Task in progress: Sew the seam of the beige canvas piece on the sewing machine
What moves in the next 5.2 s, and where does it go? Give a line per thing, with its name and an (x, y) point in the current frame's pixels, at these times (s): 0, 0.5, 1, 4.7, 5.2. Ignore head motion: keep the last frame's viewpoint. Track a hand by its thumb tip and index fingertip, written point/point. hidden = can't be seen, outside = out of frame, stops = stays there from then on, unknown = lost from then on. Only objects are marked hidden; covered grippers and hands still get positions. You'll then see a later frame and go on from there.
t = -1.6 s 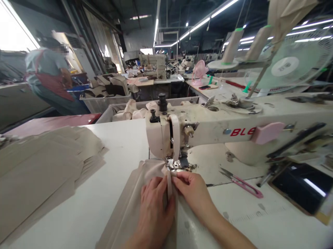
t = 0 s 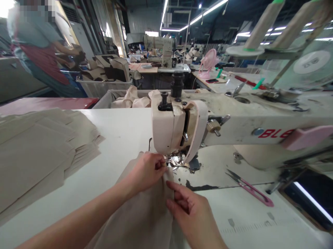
beige canvas piece: (139, 211) (145, 200) (136, 188) (142, 140) (124, 177)
left hand: (164, 168)/(159, 174) (161, 157)/(162, 161) (162, 230)/(157, 189) (155, 158)/(153, 164) (171, 193)/(164, 187)
right hand: (168, 200)/(164, 182) (169, 194)/(164, 181) (170, 201)/(166, 180) (183, 192)/(169, 176) (186, 214)/(177, 189)

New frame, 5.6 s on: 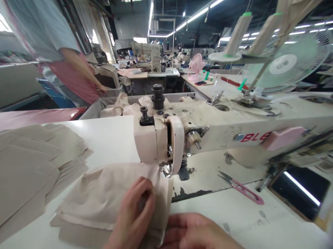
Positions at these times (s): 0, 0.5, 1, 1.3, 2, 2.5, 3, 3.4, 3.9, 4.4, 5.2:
beige canvas piece: (113, 202) (112, 201) (113, 198) (110, 199) (110, 187) (108, 187) (110, 188) (109, 180) (109, 179) (107, 182) (104, 183)
left hand: (155, 194)/(155, 204) (157, 194)/(160, 190) (159, 179)/(158, 183) (157, 178)/(157, 183) unknown
right hand: outside/(159, 234) (163, 189)/(160, 190) (164, 204)/(162, 186) (170, 205)/(160, 183) (169, 198)/(159, 187) (176, 198)/(167, 195) (175, 207)/(157, 197) (175, 201)/(158, 185) (176, 199)/(162, 183) (179, 200)/(162, 184) (180, 199)/(163, 181)

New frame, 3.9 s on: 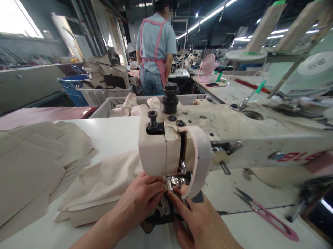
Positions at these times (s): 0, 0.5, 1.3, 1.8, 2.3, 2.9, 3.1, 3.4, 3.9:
beige canvas piece: (110, 185) (108, 188) (105, 190) (104, 192) (104, 189) (104, 188) (103, 187) (105, 185) (71, 226)
left hand: (165, 190)/(162, 199) (164, 188)/(164, 200) (163, 189)/(167, 196) (162, 190)/(165, 199) (161, 174)/(166, 179) (162, 174)/(165, 177) (161, 174)/(164, 173) (159, 175)/(162, 178) (142, 181)/(140, 191)
right hand: (183, 217)/(167, 195) (186, 218)/(167, 196) (187, 217)/(169, 192) (189, 210)/(171, 192) (188, 208)/(174, 195) (188, 206)/(172, 192) (186, 207)/(171, 192) (188, 209)/(172, 191) (188, 210)/(173, 198)

